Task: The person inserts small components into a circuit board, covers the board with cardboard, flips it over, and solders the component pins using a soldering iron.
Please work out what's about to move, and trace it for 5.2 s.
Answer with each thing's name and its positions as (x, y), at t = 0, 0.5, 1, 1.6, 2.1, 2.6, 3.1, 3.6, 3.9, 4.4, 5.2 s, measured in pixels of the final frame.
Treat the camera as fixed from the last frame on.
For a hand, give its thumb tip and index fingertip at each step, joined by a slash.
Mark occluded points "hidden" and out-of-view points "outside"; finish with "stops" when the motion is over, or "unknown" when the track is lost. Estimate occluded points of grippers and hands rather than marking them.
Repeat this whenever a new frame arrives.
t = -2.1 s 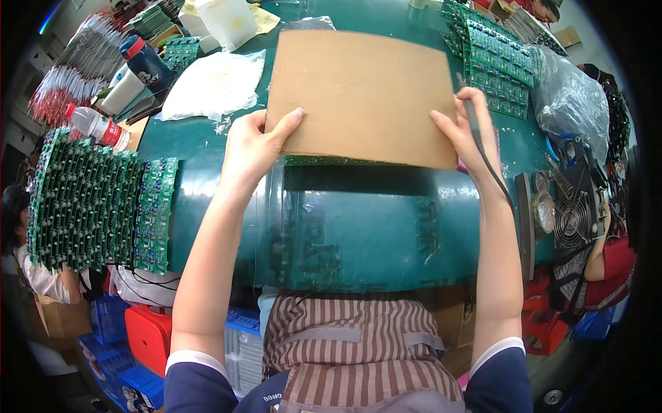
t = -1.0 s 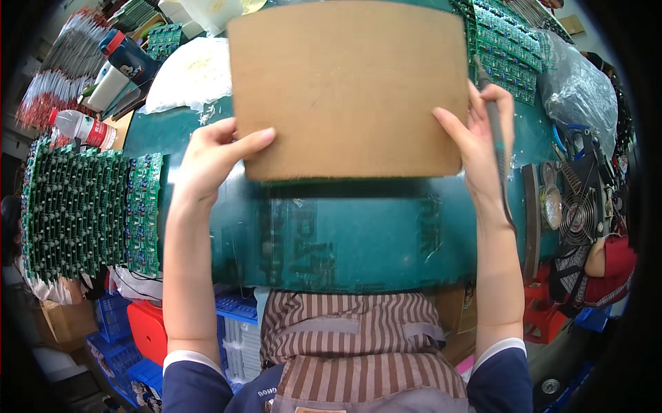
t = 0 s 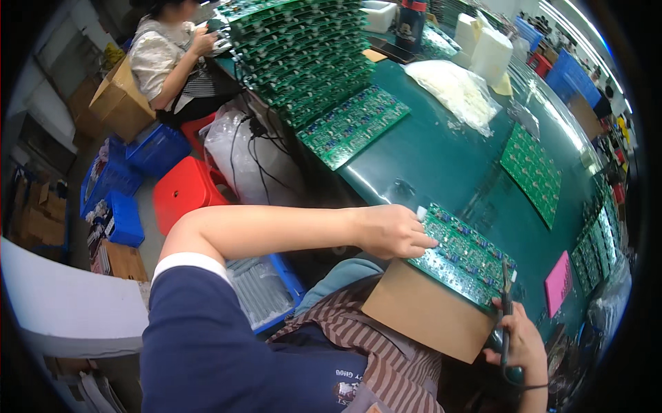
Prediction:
brown cardboard sheet with foam strip: (437, 299) (488, 317) (501, 311) (502, 300) stops
soldering iron: (507, 308) (534, 272) (532, 272) (542, 310) (550, 306) (531, 313) (530, 309) (532, 309) (528, 325) (521, 327) (522, 324)
green circuit board panel: (462, 256) (475, 279) (479, 285) (475, 275) stops
left hand: (406, 254)/(407, 249) (455, 331)/(456, 323) (472, 317)/(490, 320) (516, 281)/(524, 279) (520, 261)/(528, 261) (515, 259)/(522, 259) (514, 262)/(522, 260) (515, 261)/(520, 261) (516, 268)/(525, 264) (507, 281)/(514, 280) (502, 282)/(511, 280)
right hand: (486, 355)/(501, 327) (517, 280)/(530, 262) (513, 280)/(530, 269) (516, 303)/(535, 312) (542, 312)/(542, 308) (527, 314)/(537, 308) (525, 311)/(536, 305) (527, 311)/(537, 305) (522, 329)/(535, 322) (515, 328)/(528, 323) (516, 327)/(529, 320)

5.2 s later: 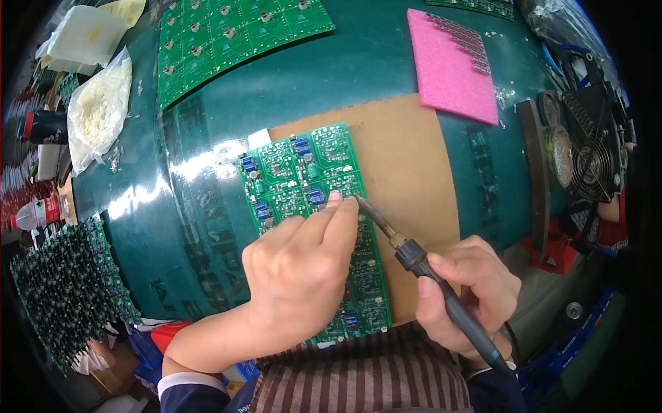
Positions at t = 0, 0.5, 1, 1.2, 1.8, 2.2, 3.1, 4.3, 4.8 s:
soldering iron: (426, 273) (570, 239) (468, 296) (440, 306) (430, 310) (437, 312) (427, 343) (430, 358) (426, 361)
left hand: (338, 222)/(346, 211) (331, 223)/(339, 217) (345, 268)/(353, 247) (347, 258)/(348, 254) (349, 254)/(354, 250) (347, 256)/(355, 248) (353, 285)/(360, 287) (365, 319)/(373, 319) (360, 322)/(373, 316)
right hand: (420, 282)/(437, 260) (567, 238)/(574, 228) (464, 308)/(481, 292) (435, 309)/(450, 297) (428, 315)/(441, 301) (431, 319)/(445, 304) (421, 346)/(436, 339) (426, 361)/(440, 353) (422, 364)/(436, 357)

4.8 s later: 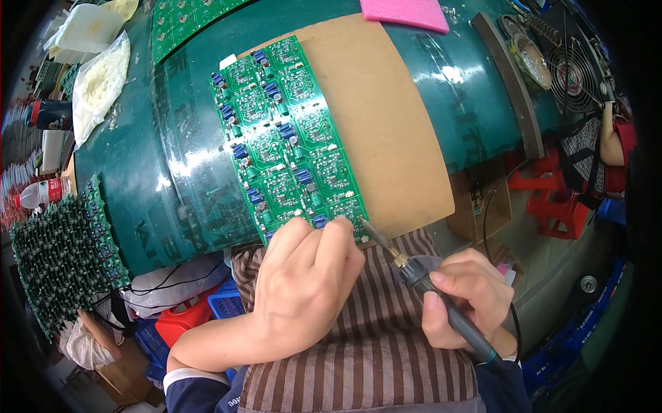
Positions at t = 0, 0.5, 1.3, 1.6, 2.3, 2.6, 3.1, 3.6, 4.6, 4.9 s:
soldering iron: (426, 287) (434, 288) (478, 88) (338, 91) (318, 102) (317, 102) (334, 109) (341, 152) (363, 166) (359, 188)
short piece of solder wire: hidden (357, 225) hidden hidden hidden hidden hidden (272, 117) hidden hidden
left hand: (340, 243)/(350, 227) (339, 244)/(351, 230) (213, 102)/(208, 90) (234, 93)/(228, 83) (247, 103)/(245, 84) (244, 100)/(241, 80) (234, 102)/(233, 87) (260, 136)/(251, 128) (256, 148)/(255, 129) (258, 180)/(250, 160)
right hand: (423, 294)/(437, 278) (432, 291)/(446, 276) (477, 92)/(484, 77) (336, 96)/(342, 73) (319, 108)/(325, 86) (316, 109)/(322, 85) (336, 119)/(339, 91) (341, 164)/(343, 131) (362, 178)/(365, 144) (359, 199)/(367, 168)

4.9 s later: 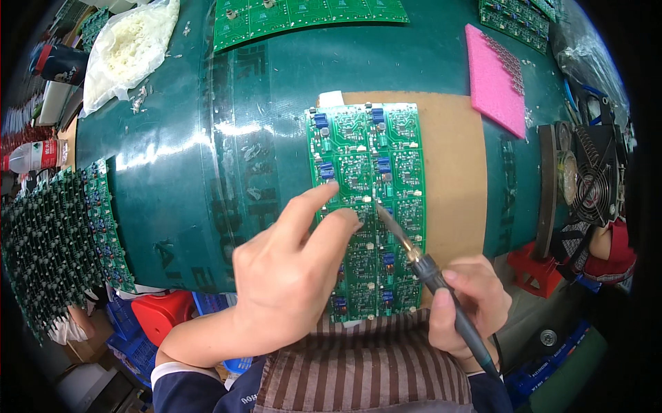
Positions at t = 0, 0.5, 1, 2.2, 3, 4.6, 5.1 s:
soldering iron: (437, 285) (443, 269) (430, 297) (438, 301) (487, 294) (417, 329) (418, 337)
left hand: (335, 244)/(336, 226) (341, 235)/(349, 226) (342, 240)/(357, 230) (344, 244)/(357, 233) (339, 282)/(354, 276) (340, 274)/(354, 264) (341, 278)/(357, 267)
right hand: (431, 291)/(450, 275) (437, 273)/(456, 255) (425, 305)/(442, 289) (436, 308)/(452, 294) (490, 303)/(504, 293) (415, 333)/(429, 325) unknown

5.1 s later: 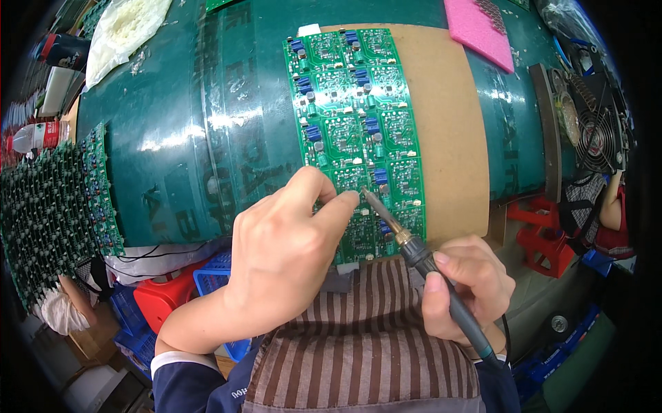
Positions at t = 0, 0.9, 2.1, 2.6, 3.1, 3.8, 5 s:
soldering iron: (428, 282) (430, 304) (426, 303) (564, 215) (539, 148) (527, 126) (547, 140)
green circuit board panel: (359, 145) (359, 145) (359, 145) (359, 145) (361, 139) (372, 176) (362, 171)
left hand: (332, 212)/(348, 196) (340, 262)/(356, 244) (337, 256)/(352, 233) (330, 250)/(344, 235) (330, 250)/(306, 216) (264, 253)/(248, 209) (247, 196)/(245, 168)

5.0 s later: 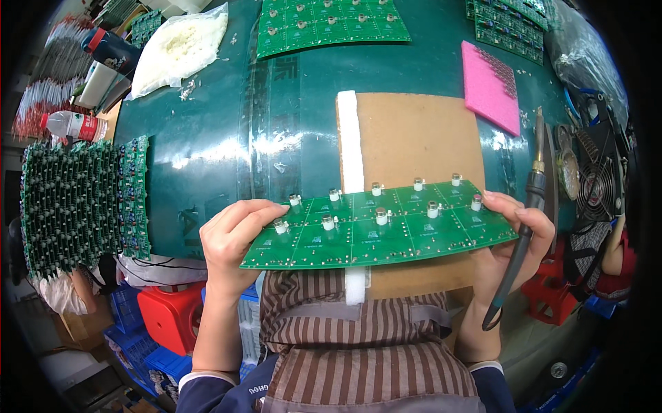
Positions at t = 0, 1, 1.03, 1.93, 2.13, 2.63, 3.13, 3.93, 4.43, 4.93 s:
brown cardboard sheet with foam strip: (412, 170) (412, 170) (412, 170) (414, 192) (418, 187) (317, 97) (328, 0) (331, 16) (295, 23) (329, 265)
soldering iron: (534, 201) (566, 212) (572, 205) (496, 209) (488, 208) (547, 118) (436, 1) (424, 13) (466, 34) (416, 168)
green circuit board panel: (378, 225) (127, 179) (119, 193) stops
green circuit board panel: (332, 28) (332, 28) (332, 28) (332, 28) (332, 28) (332, 28) (332, 28) (332, 28) (317, 111) (301, 210)
left hand: (278, 231)/(280, 207) (150, 239)/(150, 249) (139, 245)/(140, 257) (226, 265)/(198, 240) (378, 298)/(394, 263) (163, 189)/(169, 163) (265, 16)/(257, 35) (279, 32)/(269, 38) (212, 93)/(204, 64) (224, 255)/(220, 258)
right hand: (458, 230)/(519, 211) (596, 235)/(578, 192) (599, 232)/(583, 194) (457, 277)/(491, 240) (446, 283)/(481, 238) (545, 176)/(531, 124) outside (393, 14)/(415, 2) (406, 53)/(448, 28) (404, 222)/(419, 209)

